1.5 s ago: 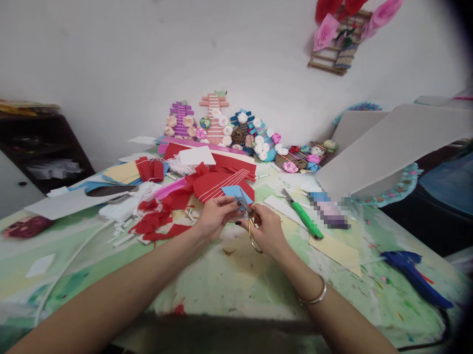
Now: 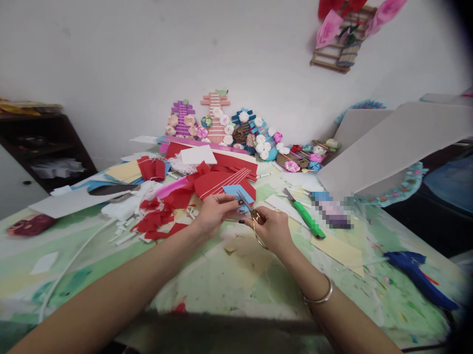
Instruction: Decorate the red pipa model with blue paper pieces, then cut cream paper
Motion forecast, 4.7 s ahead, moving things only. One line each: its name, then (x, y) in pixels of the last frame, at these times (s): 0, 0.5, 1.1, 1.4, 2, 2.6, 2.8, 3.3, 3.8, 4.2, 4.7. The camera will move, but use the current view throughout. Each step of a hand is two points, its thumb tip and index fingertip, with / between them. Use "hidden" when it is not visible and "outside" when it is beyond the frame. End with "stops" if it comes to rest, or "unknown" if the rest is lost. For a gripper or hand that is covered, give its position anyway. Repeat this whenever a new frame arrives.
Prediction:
gold-handled scissors: (254, 215) (254, 214) (254, 216) (255, 217) (255, 218) (255, 218) (255, 218) (255, 219) (256, 219) (262, 210) (254, 217)
left hand: (246, 203)/(243, 200) (243, 203)/(240, 201) (241, 206)/(237, 202) (239, 207)/(236, 204) (235, 209)/(236, 206) (235, 210)/(235, 207) (235, 210)/(235, 207) (235, 212)/(234, 208) (235, 212)/(234, 209) (238, 211)/(235, 208) (241, 215)/(244, 212)
right hand: (241, 217)/(255, 224) (241, 219)/(256, 225) (241, 223)/(256, 225) (241, 225)/(257, 226) (241, 225)/(257, 228) (241, 227)/(257, 228) (241, 227)/(256, 229) (242, 228)/(256, 229) (243, 226)/(257, 228) (249, 214)/(262, 219) (242, 224)/(253, 222)

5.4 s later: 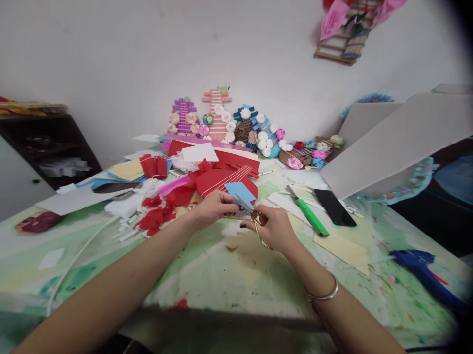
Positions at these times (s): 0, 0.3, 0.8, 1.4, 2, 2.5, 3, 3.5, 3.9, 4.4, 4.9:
gold-handled scissors: (255, 215) (256, 214) (257, 213) (258, 214) (259, 215) (259, 215) (258, 215) (259, 217) (259, 217) (274, 203) (271, 214)
left hand: (241, 211)/(247, 210) (242, 211)/(246, 211) (243, 209)/(246, 208) (243, 208)/(245, 206) (241, 207)/(240, 209) (240, 207)/(237, 208) (242, 212)/(243, 214) (241, 212)/(243, 213) (241, 215)/(239, 217) (241, 206)/(238, 212) (240, 204)/(241, 208)
right hand: (241, 223)/(252, 220) (241, 223)/(254, 221) (243, 221)/(255, 221) (245, 221)/(258, 222) (246, 221)/(262, 225) (245, 222)/(261, 225) (243, 223)/(257, 224) (243, 225)/(261, 227) (245, 226)/(263, 227) (262, 204)/(273, 212) (275, 210)/(269, 206)

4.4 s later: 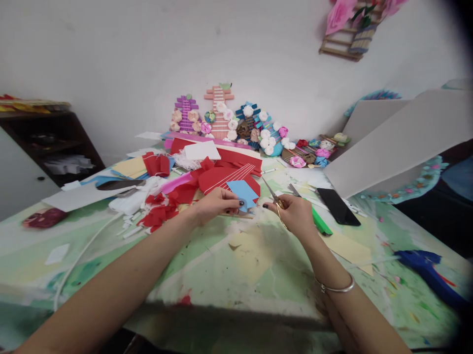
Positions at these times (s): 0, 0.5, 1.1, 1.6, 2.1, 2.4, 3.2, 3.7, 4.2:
gold-handled scissors: (277, 202) (274, 212) (275, 210) (278, 216) (278, 216) (278, 216) (276, 215) (285, 206) (265, 211)
blue paper sheet: (242, 193) (242, 193) (243, 193) (243, 193) (244, 192) (243, 194) (223, 168) (216, 193) (218, 210)
small blue paper oval: hidden hidden (259, 201) (273, 200) (287, 197) (287, 197) hidden hidden (283, 201)
left hand: (244, 205)/(241, 211) (243, 202)/(244, 207) (238, 193)/(234, 203) (210, 184)/(200, 184) (241, 210)/(249, 196) (241, 208)/(246, 202) (220, 167)/(218, 163) (227, 174)/(226, 177) (233, 193)/(226, 199)
right hand: (265, 202)/(276, 211) (278, 209)/(272, 204) (266, 203)/(261, 203) (277, 201)/(273, 199) (292, 202)/(283, 198) (296, 204)/(286, 197) (279, 218)/(278, 210) (280, 206)/(282, 204) (259, 213)/(265, 222)

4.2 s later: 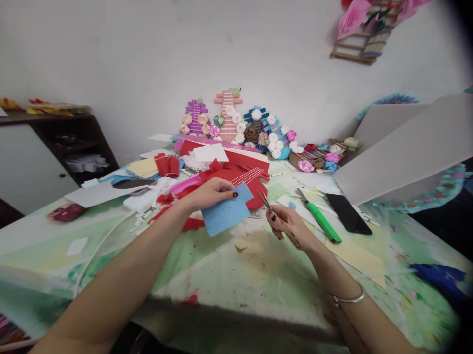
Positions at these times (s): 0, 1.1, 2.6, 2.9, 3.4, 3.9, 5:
gold-handled scissors: (273, 215) (268, 225) (266, 220) (274, 211) (269, 214) (267, 218) (268, 218)
blue paper sheet: (226, 211) (237, 215) (237, 212) (246, 198) (241, 191) (223, 176) (231, 181)
left hand: (241, 195)/(234, 201) (247, 192)/(239, 202) (242, 183)/(236, 195) (250, 196)/(254, 201) (256, 201)/(254, 213) (233, 186)/(226, 182) (236, 192)/(235, 182)
right hand: (267, 217)/(273, 226) (256, 223)/(261, 231) (255, 222)/(260, 229) (265, 210)/(269, 225) (260, 210)/(262, 222) (261, 218)/(262, 229) (260, 221)/(262, 228)

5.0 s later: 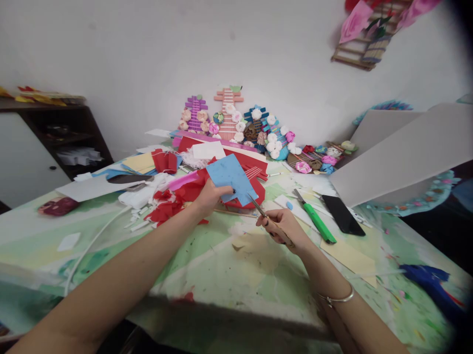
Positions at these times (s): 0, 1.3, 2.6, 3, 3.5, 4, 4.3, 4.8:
gold-handled scissors: (266, 217) (266, 218) (277, 217) (278, 213) (274, 214) (264, 221) (262, 220) (260, 219)
blue paper sheet: (231, 179) (231, 178) (220, 182) (214, 180) stops
small blue paper square: hidden hidden (234, 223) (237, 222) (243, 203) (248, 204) stops
left hand: (235, 191)/(234, 181) (236, 191)/(234, 182) (225, 181)/(217, 178) (232, 223)/(234, 220) (248, 211)/(242, 214) (252, 208)/(246, 213) (253, 205)/(247, 211) (252, 204)/(243, 214)
right hand: (258, 220)/(259, 227) (258, 222)/(263, 230) (275, 219)/(277, 221) (272, 213)/(276, 215) (266, 209)/(266, 214) (256, 219)/(255, 225) stops

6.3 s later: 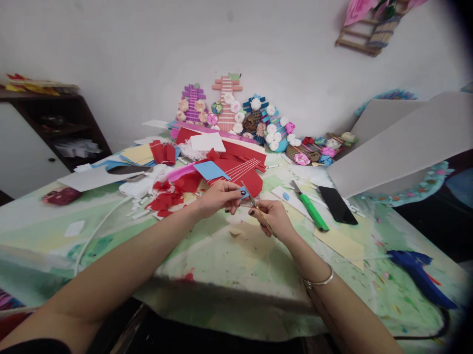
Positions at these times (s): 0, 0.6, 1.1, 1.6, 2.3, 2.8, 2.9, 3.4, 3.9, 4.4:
gold-handled scissors: (256, 208) (260, 214) (259, 218) stops
small blue paper square: (244, 192) (243, 188) (253, 198) (254, 198) (255, 199) (255, 201) (256, 201) (256, 200) (251, 201) (250, 204)
left hand: (247, 194)/(240, 203) (242, 190)/(239, 197) (254, 204)/(250, 195) (256, 200)/(251, 198) (258, 200)/(251, 202) (257, 202)/(250, 204) (259, 202)/(251, 203) (258, 201)/(250, 195) (246, 200)/(242, 197) (243, 202)/(243, 204)
right hand: (246, 211)/(251, 217) (272, 216)/(259, 212) (260, 201)/(255, 203) (258, 202)/(257, 201) (256, 198)/(258, 202) (257, 201)/(263, 206) (258, 200)/(264, 205) (257, 199)/(263, 205) (254, 200)/(260, 206) (251, 203)/(253, 198)

